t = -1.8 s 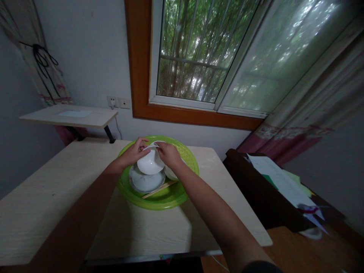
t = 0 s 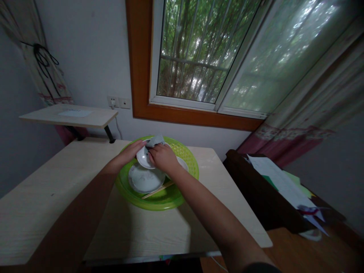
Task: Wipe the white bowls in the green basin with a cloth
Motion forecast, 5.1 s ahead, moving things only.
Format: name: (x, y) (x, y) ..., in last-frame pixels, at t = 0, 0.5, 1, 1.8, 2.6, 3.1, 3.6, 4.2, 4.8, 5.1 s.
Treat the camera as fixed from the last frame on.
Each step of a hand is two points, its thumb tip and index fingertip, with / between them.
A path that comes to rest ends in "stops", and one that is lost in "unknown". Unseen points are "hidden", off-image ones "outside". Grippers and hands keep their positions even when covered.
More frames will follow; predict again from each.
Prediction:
gray cloth: (155, 143) (154, 149) (151, 146) (144, 156) (148, 157) (146, 154) (150, 155) (148, 152) (150, 156) (145, 157)
right hand: (148, 155)/(149, 153) (145, 162)/(152, 164) (143, 160)/(144, 152) (141, 168)/(141, 166) (144, 159)/(153, 162) (145, 162)/(144, 159) (148, 157)/(154, 160) (150, 162)/(144, 158) (151, 161)/(153, 161) (142, 168)/(145, 168)

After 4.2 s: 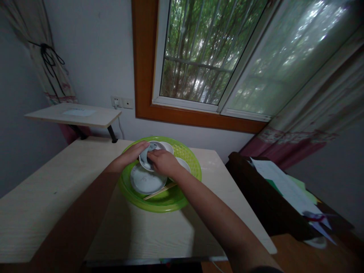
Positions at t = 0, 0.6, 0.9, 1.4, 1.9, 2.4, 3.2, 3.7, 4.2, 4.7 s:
right hand: (153, 162)/(146, 158) (154, 161)/(156, 161) (144, 169)/(147, 169) (147, 157)/(151, 154) (145, 160)/(155, 162) (144, 169)/(142, 162) (145, 163)/(154, 164) (143, 166)/(145, 157) (145, 159)/(155, 159) (142, 169)/(143, 164)

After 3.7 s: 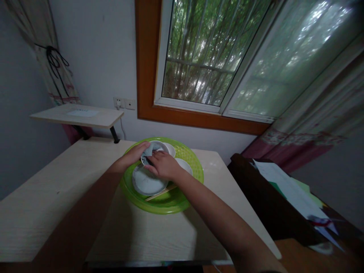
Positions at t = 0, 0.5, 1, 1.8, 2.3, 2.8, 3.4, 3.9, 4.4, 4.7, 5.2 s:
gray cloth: (151, 152) (158, 152) (150, 153) (152, 154) (151, 151) (155, 153) (151, 150) (156, 154) (156, 155) (177, 143) (175, 145)
right hand: (145, 167)/(147, 158) (147, 160)/(157, 160) (144, 170)/(145, 165) (145, 164)/(154, 165) (144, 166)/(147, 154) (144, 164)/(155, 163) (143, 173)/(146, 155) (148, 170)/(155, 163) (158, 150)/(159, 156) (185, 134)/(182, 139) (180, 137)/(176, 143)

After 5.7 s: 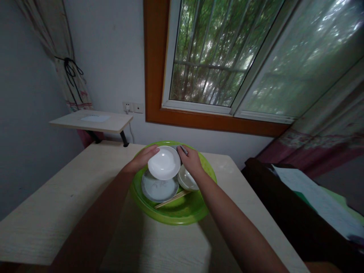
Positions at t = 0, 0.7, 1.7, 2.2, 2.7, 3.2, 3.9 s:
gray cloth: (183, 151) (180, 154) (182, 153) (176, 156) (182, 153) (176, 155) hidden
left hand: (161, 149)/(164, 151) (161, 149)/(164, 151) (156, 160)/(165, 146) (158, 164)/(168, 157) (158, 161)/(166, 148) (155, 163)/(166, 155) (156, 159)/(164, 146)
right hand: (178, 147)/(177, 154) (172, 152)/(170, 153) (177, 155)/(176, 153) (174, 159)/(172, 155) (178, 154)/(177, 155) (175, 159)/(172, 154) (177, 154)/(176, 153)

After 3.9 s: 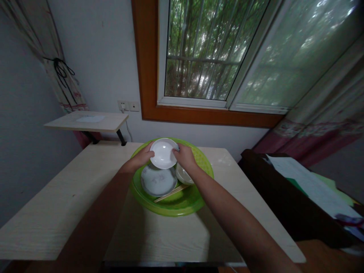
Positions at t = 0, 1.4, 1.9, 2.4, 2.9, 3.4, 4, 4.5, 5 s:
small white bowl: (164, 153) (162, 161) (164, 157) (164, 156) (164, 160) (164, 154) (163, 158) (162, 162) (162, 162)
gray cloth: hidden (173, 151) (175, 149) (177, 148) (174, 150) (177, 148) (168, 143) (171, 148) (174, 150)
left hand: (154, 155)/(161, 142) (156, 156)/(163, 150) (159, 151)/(161, 148) (158, 147)/(158, 148) (161, 152)/(161, 148) (157, 148)/(156, 149) (158, 148)/(157, 150) (159, 151)/(157, 152) (158, 152)/(157, 153)
right hand: (174, 150)/(173, 149) (171, 154)/(168, 150) (173, 151)/(171, 149) (174, 152)/(172, 149) (172, 151)/(170, 148) (175, 150)/(172, 146) (169, 147)/(164, 142) (169, 152)/(169, 150) (168, 154)/(167, 152)

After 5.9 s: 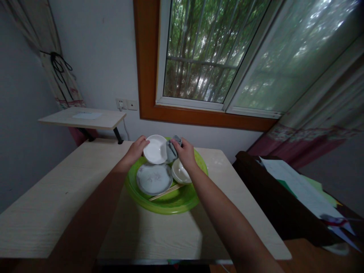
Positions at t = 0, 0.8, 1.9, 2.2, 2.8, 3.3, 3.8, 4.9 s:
gray cloth: (172, 149) (156, 152) (155, 155) (153, 155) (156, 151) (152, 154) (162, 157) (173, 149)
left hand: (149, 141)/(147, 144) (152, 145)/(151, 148) (152, 144)/(151, 147) (151, 144)/(150, 147) (152, 144)/(150, 147) (152, 143)/(150, 147) (149, 141)/(148, 145) (156, 147)/(156, 145)
right hand: (172, 140)/(173, 146) (153, 163)/(150, 158) (148, 169)/(154, 152) (154, 170)/(157, 165) (150, 176)/(149, 153) (156, 168)/(148, 161) (159, 156)/(164, 160) (170, 151)/(168, 149)

